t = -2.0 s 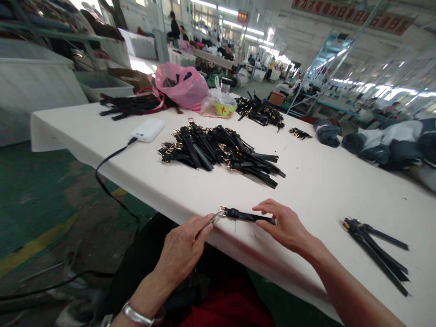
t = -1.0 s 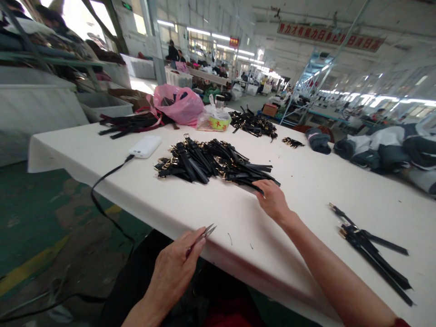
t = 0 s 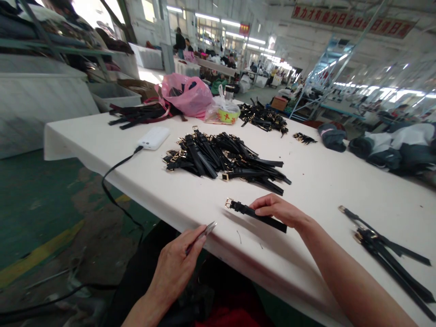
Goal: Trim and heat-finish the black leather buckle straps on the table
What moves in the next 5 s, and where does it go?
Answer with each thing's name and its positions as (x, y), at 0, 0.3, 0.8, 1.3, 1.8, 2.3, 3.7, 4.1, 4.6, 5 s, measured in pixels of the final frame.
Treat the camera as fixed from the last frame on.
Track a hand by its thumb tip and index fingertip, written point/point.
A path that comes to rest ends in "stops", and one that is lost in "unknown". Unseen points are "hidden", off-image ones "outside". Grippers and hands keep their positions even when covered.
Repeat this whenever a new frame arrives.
pink-handled thread snips: (205, 233) (208, 229) (209, 225) (214, 228) (216, 228) (217, 226) (222, 225) stops
black leather buckle strap: (255, 214) (246, 213) (240, 216) (243, 217) (245, 220) stops
left hand: (205, 238)/(208, 228) (207, 235)/(210, 224) (211, 229)/(214, 219) (212, 233)/(216, 223) (211, 233)/(218, 221) (212, 230)/(219, 221) (216, 230)/(222, 220) (220, 229)/(226, 223) stops
right hand: (255, 217)/(248, 218) (252, 220)/(244, 220) (234, 224)/(230, 217) (229, 222)/(224, 218) (228, 216)/(229, 220) (228, 216)/(228, 219) (235, 220)/(232, 222) (233, 218)/(235, 222) stops

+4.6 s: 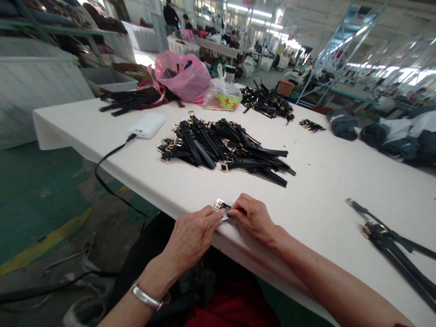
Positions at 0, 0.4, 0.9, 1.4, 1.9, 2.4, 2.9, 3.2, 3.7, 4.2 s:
pink-handled thread snips: (223, 217) (223, 218) (223, 218) (224, 216) (224, 219) (212, 213) (211, 210) (212, 205) (213, 198) (215, 205)
left hand: (220, 221)/(226, 216) (219, 221)/(227, 214) (220, 220)/(227, 213) (220, 220)/(226, 215) (219, 223)/(227, 216) (209, 221)/(214, 211) (212, 213)/(222, 206) (219, 212)/(222, 214) (224, 205)/(220, 220) (221, 211)/(215, 228)
right hand: (229, 211)/(233, 215) (229, 210)/(233, 216) (229, 211)/(232, 216) (230, 210)/(234, 216) (232, 206)/(236, 213) (245, 210)/(261, 220) (235, 218)/(233, 209) (235, 213)/(230, 216) (237, 213)/(234, 208) (229, 220)/(232, 221)

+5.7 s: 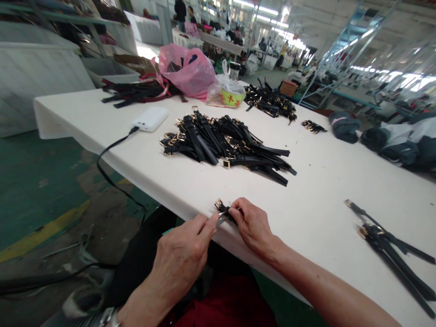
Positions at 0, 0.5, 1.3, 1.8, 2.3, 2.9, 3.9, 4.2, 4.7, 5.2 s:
pink-handled thread snips: (219, 220) (223, 222) (213, 217) (215, 213) (215, 216) (204, 218) (192, 214) (200, 217) (198, 219) (203, 216)
black leather buckle strap: (237, 221) (237, 221) (236, 221) (236, 221) (236, 222) (243, 230) (339, 233) (360, 234) stops
black leather buckle strap: (250, 163) (250, 163) (250, 163) (250, 163) (250, 163) (250, 163) (250, 163) (250, 163) (249, 168) (243, 210)
left hand: (210, 233)/(217, 217) (210, 231)/(221, 217) (204, 221)/(212, 211) (207, 216)/(214, 211) (206, 221)/(213, 218) (200, 221)/(208, 215) (191, 219)/(196, 209) (198, 221)/(203, 211) (199, 222)/(203, 212) (202, 218)/(205, 209)
right hand: (231, 210)/(233, 215) (232, 210)/(232, 216) (231, 210)/(232, 216) (229, 209)/(231, 216) (229, 211)/(230, 217) (300, 266)/(306, 278) unknown

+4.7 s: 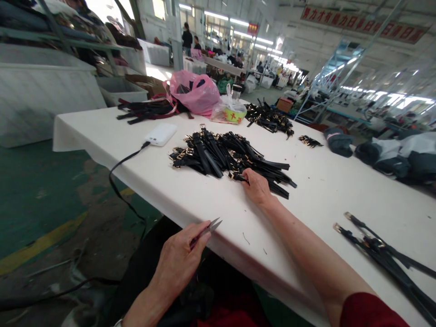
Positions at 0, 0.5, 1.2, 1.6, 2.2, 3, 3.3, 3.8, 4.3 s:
pink-handled thread snips: (208, 230) (212, 227) (222, 220) (223, 220) (223, 219) (223, 220) (226, 219) (225, 218) (220, 212)
black leather buckle strap: (254, 181) (250, 221) (249, 220) (249, 219) (246, 217) (246, 219) (246, 218) (250, 219) (251, 221)
left hand: (209, 233)/(212, 223) (211, 229)/(214, 220) (218, 226)/(221, 215) (217, 226)/(221, 215) (220, 225)/(223, 216) (220, 224)/(224, 215) (223, 224)/(227, 215) (220, 223)/(225, 218) (225, 213)/(225, 210)
right hand: (247, 183)/(242, 179) (254, 227)/(243, 221) (243, 223)/(239, 210) (243, 222)/(237, 213) (236, 219)/(234, 214) (235, 209)/(236, 214) (234, 210)/(236, 215) (246, 222)/(252, 231) (237, 225)/(242, 215)

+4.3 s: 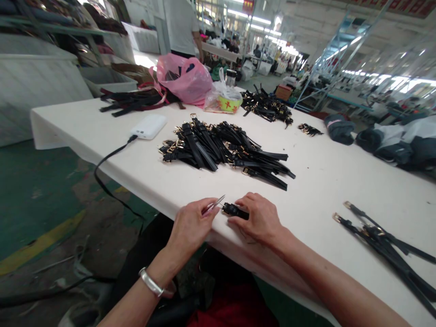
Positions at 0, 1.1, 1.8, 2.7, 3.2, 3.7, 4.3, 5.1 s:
pink-handled thread snips: (213, 206) (218, 198) (216, 193) (217, 195) (229, 219) stops
left hand: (218, 208)/(219, 204) (224, 206)/(218, 208) (223, 202)/(219, 209) (224, 200)/(223, 202) (222, 225)/(226, 216) (225, 225)/(226, 221) (221, 226)/(224, 219) (221, 228)/(224, 218)
right hand: (231, 219)/(237, 208) (223, 221)/(225, 214) (237, 215)/(232, 210) (234, 208)/(236, 212) (233, 207)/(236, 212) (232, 208)/(236, 214) (240, 202)/(244, 209) (237, 204)/(238, 209)

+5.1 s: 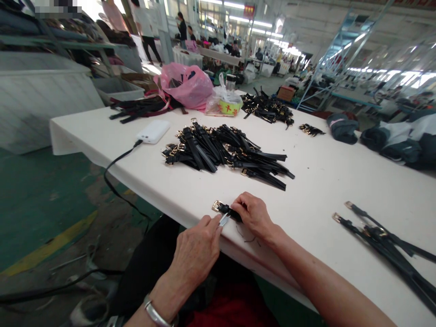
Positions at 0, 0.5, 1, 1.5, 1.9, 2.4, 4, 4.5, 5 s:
pink-handled thread snips: (223, 220) (226, 216) (228, 216) (228, 213) (226, 213) (209, 215) (193, 228) (205, 237) (173, 219)
black leather buckle strap: (238, 216) (240, 217) (241, 218) (243, 220) (239, 219) (235, 219) (176, 320) (231, 287) (418, 257)
left hand: (218, 227)/(221, 219) (223, 221)/(223, 221) (224, 222)/(223, 224) (226, 217)/(225, 218) (224, 218)/(226, 217) (212, 220)/(212, 212) (206, 245)/(201, 237) (218, 251)/(220, 245) (187, 222)/(189, 216)
right hand: (234, 205)/(235, 210) (236, 202)/(236, 208) (235, 207)/(235, 211) (235, 207)/(235, 209) (234, 206)/(234, 209) (239, 215)/(245, 216) unknown

